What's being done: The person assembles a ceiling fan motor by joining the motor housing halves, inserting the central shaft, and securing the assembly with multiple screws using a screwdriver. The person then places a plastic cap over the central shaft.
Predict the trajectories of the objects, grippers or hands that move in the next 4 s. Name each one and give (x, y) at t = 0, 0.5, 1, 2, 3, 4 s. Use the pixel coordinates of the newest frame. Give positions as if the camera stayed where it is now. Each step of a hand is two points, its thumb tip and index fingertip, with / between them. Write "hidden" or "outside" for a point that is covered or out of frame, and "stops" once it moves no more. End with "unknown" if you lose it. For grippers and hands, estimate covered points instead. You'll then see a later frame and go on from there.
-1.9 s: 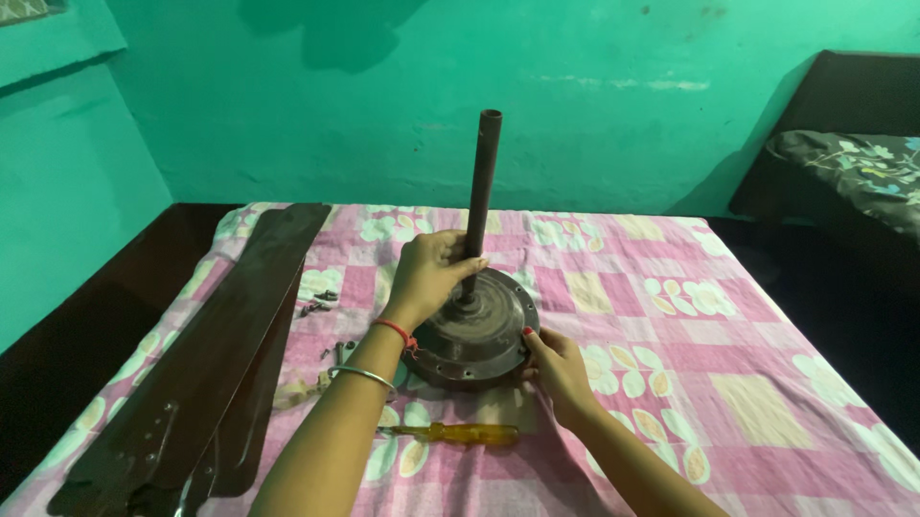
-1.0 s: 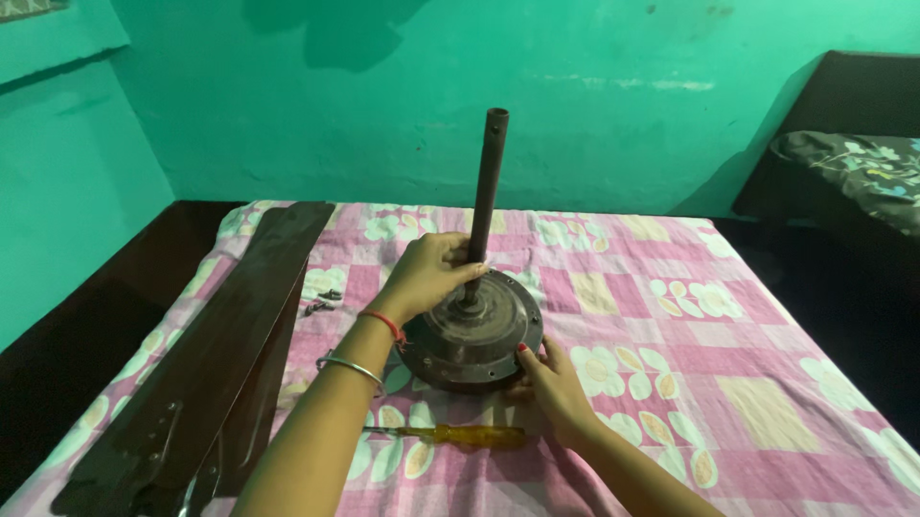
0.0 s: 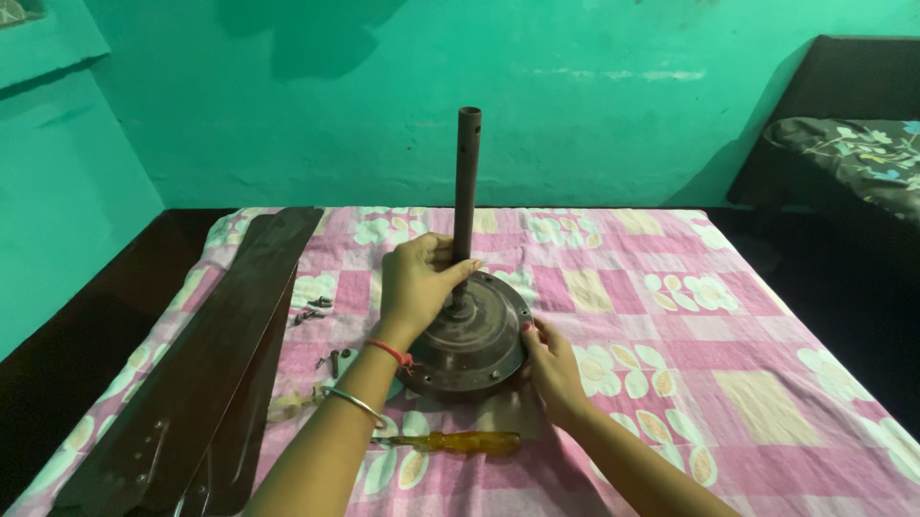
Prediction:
left hand: (475, 261)/(462, 248) (474, 268)/(463, 252) (477, 280)/(468, 260) (442, 317)/(446, 301) (385, 301)/(384, 278) (297, 345)/(286, 346)
right hand: (526, 328)/(514, 321) (527, 311)/(519, 300) (532, 319)/(514, 315) (468, 298)/(469, 285) (471, 305)/(473, 294) (325, 355)/(310, 354)

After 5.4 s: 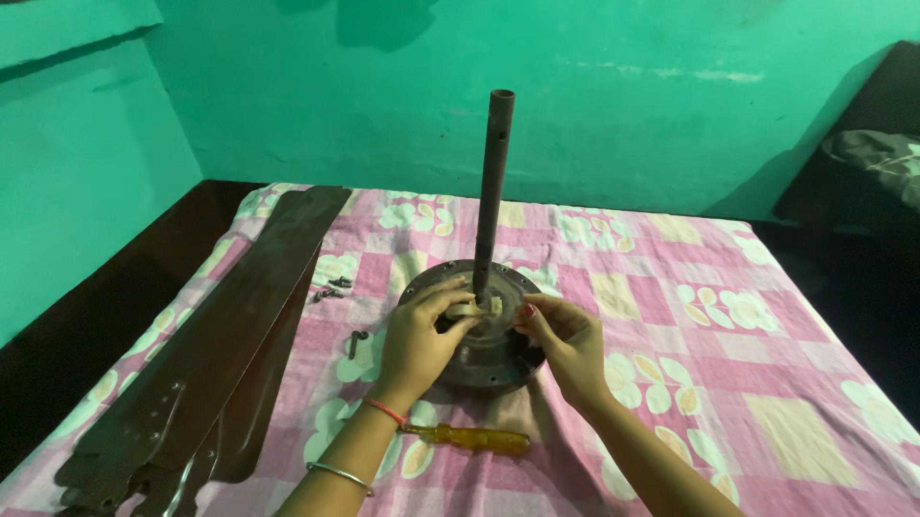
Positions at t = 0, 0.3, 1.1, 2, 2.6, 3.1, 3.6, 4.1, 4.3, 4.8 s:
yellow-handled screwdriver: (460, 437) (460, 437) (460, 437) (460, 437) (460, 437) (460, 437) (460, 437) (475, 425) (552, 429) (530, 366)
small beige plastic clamp: (473, 307) (474, 298) (469, 287) (464, 287) (468, 285) (474, 282) (477, 289) stops
small metal screw: (519, 310) (514, 296) (483, 300) (480, 300) hidden hidden hidden hidden hidden hidden
left hand: (477, 320)/(470, 292) (475, 309)/(465, 277) (469, 296)/(461, 276) (467, 295)/(459, 279) (471, 294)/(467, 267) (476, 289)/(470, 268) (481, 296)/(477, 277) stops
right hand: (532, 313)/(525, 300) (522, 299)/(522, 287) (495, 309)/(492, 297) (491, 302)/(496, 271) (491, 300)/(493, 269) (497, 293)/(497, 267) (507, 287)/(508, 264) (515, 452)/(502, 423) (590, 450)/(593, 423) (543, 416)/(543, 376)

